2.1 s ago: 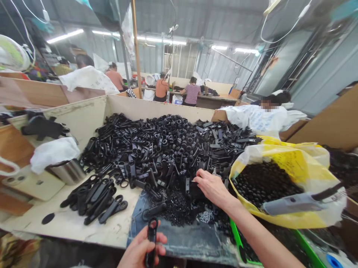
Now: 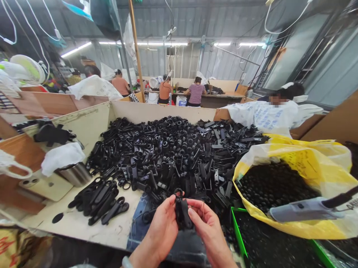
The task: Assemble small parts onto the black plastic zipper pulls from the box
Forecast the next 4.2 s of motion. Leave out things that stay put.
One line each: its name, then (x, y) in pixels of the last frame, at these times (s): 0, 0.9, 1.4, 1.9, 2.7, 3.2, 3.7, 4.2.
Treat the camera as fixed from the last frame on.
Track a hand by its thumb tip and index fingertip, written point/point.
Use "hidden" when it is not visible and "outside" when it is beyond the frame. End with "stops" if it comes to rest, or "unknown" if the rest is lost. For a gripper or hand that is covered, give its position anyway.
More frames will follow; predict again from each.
black plastic ring-ended pull: (180, 208) (168, 222) (169, 227) (178, 251) (174, 251) (153, 235) (114, 211) (103, 200)
flat black plastic lever: (186, 213) (171, 227) (169, 231) hidden hidden (154, 238) (112, 213) hidden
left hand: (177, 196)/(184, 195) (167, 221)/(169, 211) (171, 223)/(171, 216) (173, 261)/(177, 242) (169, 255)/(173, 250) (152, 228)/(159, 225) (120, 212)/(122, 209) (107, 202)/(110, 193)
right hand: (189, 209)/(186, 202) (175, 241)/(170, 224) (173, 244)/(169, 227) (170, 247)/(168, 244) (170, 247)/(167, 234) (154, 248)/(151, 251) (142, 250)/(144, 229) (160, 210)/(159, 208)

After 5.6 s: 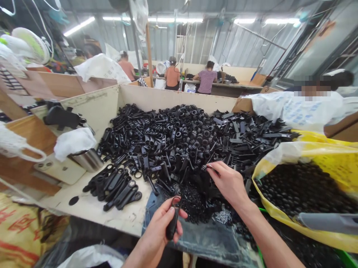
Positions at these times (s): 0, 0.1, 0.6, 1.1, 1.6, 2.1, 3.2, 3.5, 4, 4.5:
black plastic ring-ended pull: (173, 218) (173, 222) (183, 238) (185, 248) (189, 253) (192, 264) (186, 252) (179, 252) (178, 259) (149, 243)
small round black plastic insert: (206, 168) (202, 181) (187, 230) (188, 239) (189, 245) (192, 255) (187, 242) hidden hidden hidden
thin metal pick tool: hidden hidden hidden hidden hidden hidden (207, 242) (203, 241) (197, 238) (191, 236)
left hand: (176, 204)/(179, 199) (177, 209)/(179, 202) (188, 241)/(191, 226) (191, 252)/(195, 240) (193, 258)/(195, 249) outside/(198, 258) (183, 260)/(188, 234) (189, 255)/(186, 240) (185, 249)/(189, 248) (160, 235)/(159, 238)
right hand: (206, 168)/(203, 168) (205, 180)/(201, 180) (197, 228)/(187, 227) (203, 247)/(189, 237) (204, 251)/(190, 244) (209, 263)/(191, 254) (191, 245)/(186, 227) (190, 238)/(177, 229) (187, 231)/(177, 228) (185, 234)/(179, 236)

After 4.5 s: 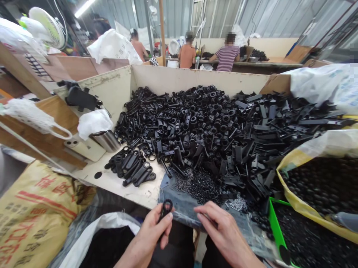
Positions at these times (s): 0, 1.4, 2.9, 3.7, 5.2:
black plastic ring-ended pull: (164, 216) (169, 214) (177, 218) (188, 225) (190, 219)
thin metal pick tool: (205, 216) (202, 216) (213, 211) hidden (207, 226)
left hand: (175, 211)/(173, 213) (182, 202)/(182, 209) (190, 209)/(189, 216) (200, 213)/(191, 229) (196, 218)/(198, 225)
right hand: (199, 214)/(193, 215) (207, 208)/(200, 212) (196, 214)/(194, 215) (203, 222)/(200, 221) (209, 231)/(198, 217)

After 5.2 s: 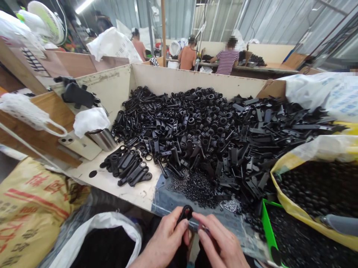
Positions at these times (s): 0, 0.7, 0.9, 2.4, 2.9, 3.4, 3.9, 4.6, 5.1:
black plastic ring-ended pull: (184, 220) (185, 216) (184, 215) (181, 210) (178, 202) (176, 194) (170, 197) (165, 197) (175, 195)
thin metal pick tool: (200, 226) (191, 221) (191, 221) (188, 217) (189, 207) (201, 212) (183, 193) (174, 191) (184, 193)
left hand: (190, 218)/(192, 225) (191, 216)/(192, 221) (191, 215)/(191, 222) (186, 208)/(187, 215) unknown
right hand: (202, 231)/(191, 217) (203, 231)/(191, 219) (201, 229)/(189, 218) (198, 223)/(187, 218) (196, 211)/(190, 215) (208, 220)/(199, 213) (187, 197)/(183, 202) (180, 193)/(177, 198) (188, 196)/(185, 202)

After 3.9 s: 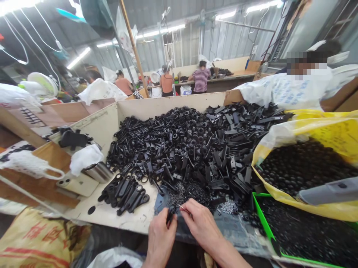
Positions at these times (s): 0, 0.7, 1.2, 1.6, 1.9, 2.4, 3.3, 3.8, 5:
black plastic ring-ended pull: (170, 215) (166, 217) (174, 212) (176, 212) (173, 212) (157, 220) (172, 226) (176, 229) (188, 232)
thin metal pick tool: (180, 208) (173, 208) (182, 208) (183, 208) (181, 208) (187, 209) (200, 213) (205, 221) hidden
left hand: (171, 215)/(173, 218) (165, 216)/(169, 218) (172, 214)/(176, 216) (172, 214)/(177, 218) (170, 215)/(175, 218) (167, 211)/(167, 221) (180, 215)/(182, 226) (185, 217)/(183, 235) (197, 244)/(195, 234)
right hand: (185, 210)/(182, 217) (179, 208)/(177, 214) (187, 210)/(185, 216) (186, 210)/(183, 216) (182, 208)/(179, 211) (180, 208)/(179, 215) (184, 219)/(185, 222) (192, 224)/(188, 225) (195, 227)/(191, 226)

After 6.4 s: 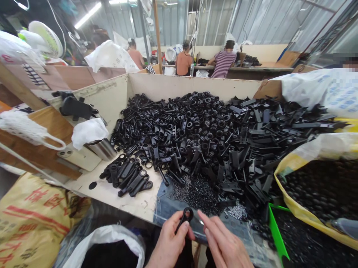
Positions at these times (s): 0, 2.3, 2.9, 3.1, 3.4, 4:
black plastic ring-ended pull: (185, 221) (186, 211) (188, 214) (183, 214) (183, 216) (187, 216)
thin metal pick tool: (201, 222) (243, 174) hidden hidden hidden hidden
flat black plastic lever: hidden hidden (198, 219) (189, 215) stops
left hand: (192, 219)/(193, 217) (194, 206)/(188, 195) (190, 205)/(190, 200) (190, 211)/(185, 202) (186, 208)/(185, 200) (190, 213)/(191, 208)
right hand: (208, 233)/(195, 214) (247, 176)/(248, 184) (209, 231)/(207, 243) (199, 231)/(192, 229) (197, 234)/(192, 223) (196, 236)/(188, 223)

